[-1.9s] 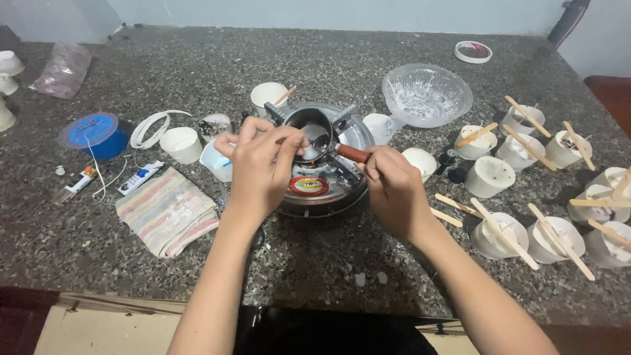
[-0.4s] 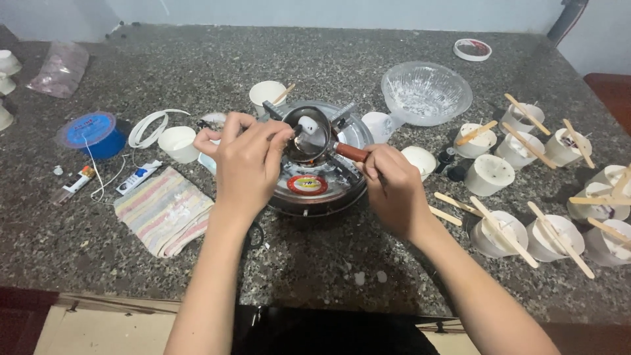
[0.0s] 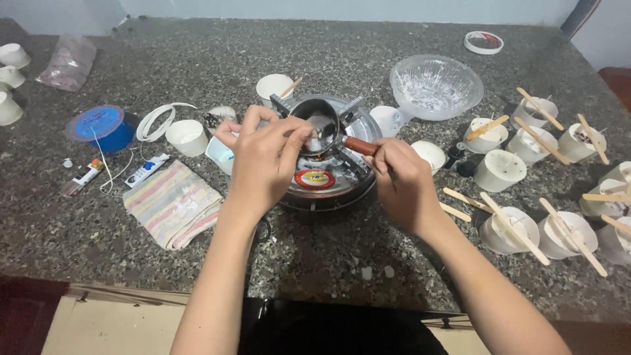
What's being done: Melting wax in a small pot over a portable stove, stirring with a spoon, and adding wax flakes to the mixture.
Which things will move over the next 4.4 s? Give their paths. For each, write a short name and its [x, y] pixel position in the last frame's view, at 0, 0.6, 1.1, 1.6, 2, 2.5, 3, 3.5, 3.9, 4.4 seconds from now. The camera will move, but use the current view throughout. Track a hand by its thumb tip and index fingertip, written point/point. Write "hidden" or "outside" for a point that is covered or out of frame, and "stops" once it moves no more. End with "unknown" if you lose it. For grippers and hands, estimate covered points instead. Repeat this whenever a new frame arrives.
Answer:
metal spoon: [314, 132] [299, 128] [318, 139] [299, 128] [317, 139] [303, 129] [306, 133] [314, 125] [309, 129] [313, 123]
left hand: [309, 127]/[313, 135] [293, 120]/[293, 131] [311, 127]/[312, 140] [291, 120]/[294, 129] [311, 128]/[317, 139] [296, 122]/[296, 130] [297, 128]/[300, 138] [311, 128]/[312, 132] [301, 123]/[300, 134] [305, 122]/[311, 128]

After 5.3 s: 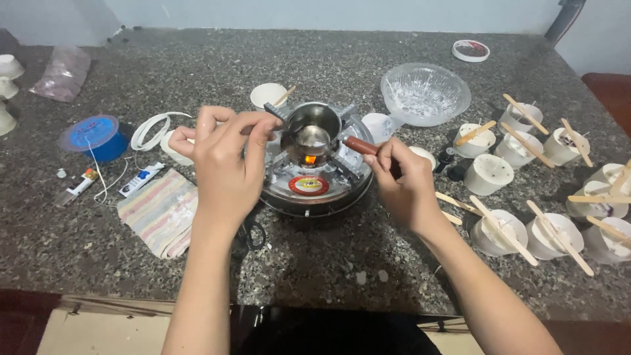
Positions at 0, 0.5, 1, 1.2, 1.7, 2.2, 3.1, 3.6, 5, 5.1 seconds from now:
small metal pot with wooden handle: [314, 131] [311, 135] [302, 136] [302, 134] [302, 136] [301, 135] [303, 132] [303, 132] [306, 130] [308, 129]
metal spoon: [278, 126] [280, 125] [284, 145] [281, 140] [283, 137] [282, 132] [267, 135] [254, 117] [272, 139] [274, 133]
left hand: [268, 116]/[276, 124] [269, 119]/[276, 124] [279, 133]/[279, 143] [277, 129]/[277, 139] [278, 129]/[278, 138] [271, 125]/[277, 132] [227, 115]/[252, 128] [208, 96]/[240, 111] [238, 118]/[261, 130] [237, 115]/[261, 124]
right hand: [367, 158]/[385, 173] [366, 161]/[383, 177] [358, 162]/[373, 184] stops

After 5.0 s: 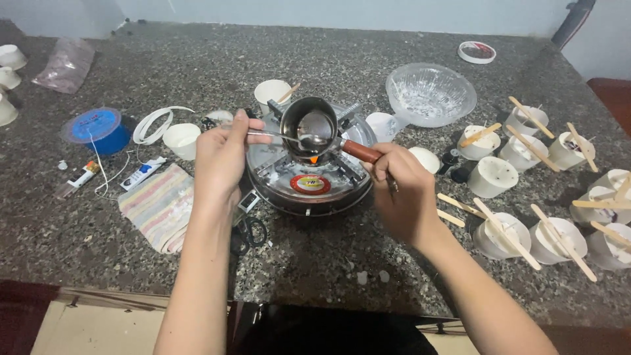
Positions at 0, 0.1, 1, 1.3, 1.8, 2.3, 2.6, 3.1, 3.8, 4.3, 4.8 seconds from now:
small metal pot with wooden handle: [311, 127] [313, 126] [319, 123] [322, 120] [314, 126] [315, 124] stops
metal spoon: [276, 135] [278, 129] [293, 128] [290, 128] [279, 135] [265, 114] [267, 115] [279, 127] [274, 125] [265, 108] [288, 128]
left hand: [242, 113]/[265, 126] [241, 110]/[265, 120] [275, 114]/[292, 125] [280, 117]/[291, 128] [249, 113]/[271, 127] [222, 96]/[252, 111] [242, 101]/[269, 112] [260, 112]/[275, 127] [239, 107]/[263, 118] [233, 95]/[260, 106] [273, 115]/[286, 127]
right hand: [367, 158]/[378, 183] [366, 159]/[379, 182] [370, 155]/[383, 174] [371, 151]/[384, 171] [369, 154]/[381, 177] stops

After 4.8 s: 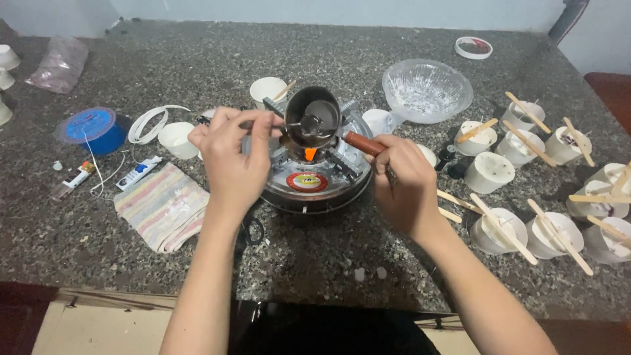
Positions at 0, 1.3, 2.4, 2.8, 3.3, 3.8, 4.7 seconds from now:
small metal pot with wooden handle: [314, 117] [315, 118] [310, 122] [304, 130] [304, 129] [305, 124] [314, 118]
metal spoon: [283, 125] [284, 114] [277, 133] [263, 118] [254, 114] [279, 129] [298, 140]
left hand: [268, 111]/[281, 124] [266, 107]/[279, 113] [248, 110]/[267, 125] [225, 98]/[250, 110] [226, 91]/[248, 107] [263, 117]/[270, 130] [276, 124]/[291, 141]
right hand: [370, 150]/[379, 173] [368, 158]/[374, 173] [364, 161]/[373, 176] [361, 159]/[371, 178] [359, 160]/[369, 182] [361, 155]/[371, 177] [366, 154]/[375, 175]

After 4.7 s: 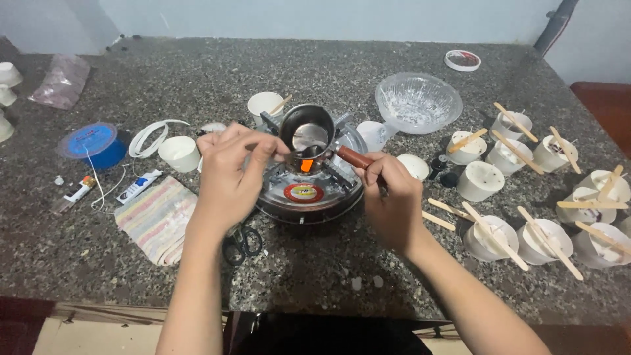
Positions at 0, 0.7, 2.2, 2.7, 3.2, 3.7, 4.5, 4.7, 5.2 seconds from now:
metal spoon: [293, 153] [275, 144] [286, 149] [291, 151] stops
left hand: [272, 138]/[286, 153] [257, 127]/[271, 145] [264, 137]/[274, 156] [277, 147]/[282, 162] [274, 145]/[284, 162] stops

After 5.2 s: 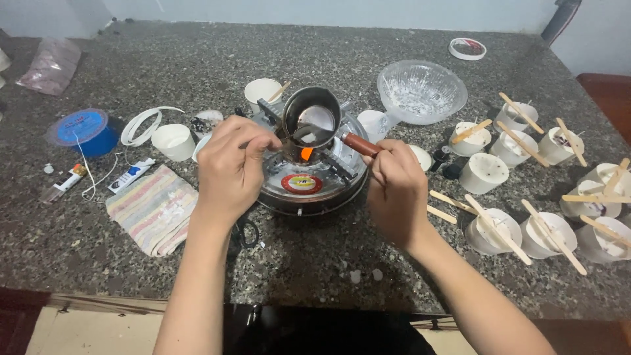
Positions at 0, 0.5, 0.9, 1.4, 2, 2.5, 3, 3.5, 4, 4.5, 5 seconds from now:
small metal pot with wooden handle: [313, 117] [308, 122] [305, 126] [303, 123] [298, 126] [302, 126] [303, 123] [306, 122] [305, 121] [308, 120] [311, 118]
metal spoon: [292, 139] [292, 140] [294, 143] [270, 134] [257, 131] [250, 119] [276, 132] [283, 131] [270, 128] [264, 110] [281, 126]
left hand: [268, 132]/[279, 149] [283, 139]/[285, 153] [287, 142]/[287, 157] [244, 112]/[265, 135] [219, 101]/[249, 129] [194, 100]/[232, 116] [244, 118]/[268, 135] [271, 128]/[275, 138] [225, 109]/[253, 125] [218, 101]/[255, 114] [257, 118]/[272, 134]
right hand: [372, 154]/[378, 184] [364, 158]/[375, 185] [359, 162]/[369, 187] [358, 163]/[369, 192] [356, 163]/[363, 186] [357, 164]/[364, 186] [358, 160]/[368, 187] [362, 158]/[371, 186] [363, 158]/[374, 188] [364, 154]/[375, 185] [368, 153]/[375, 182]

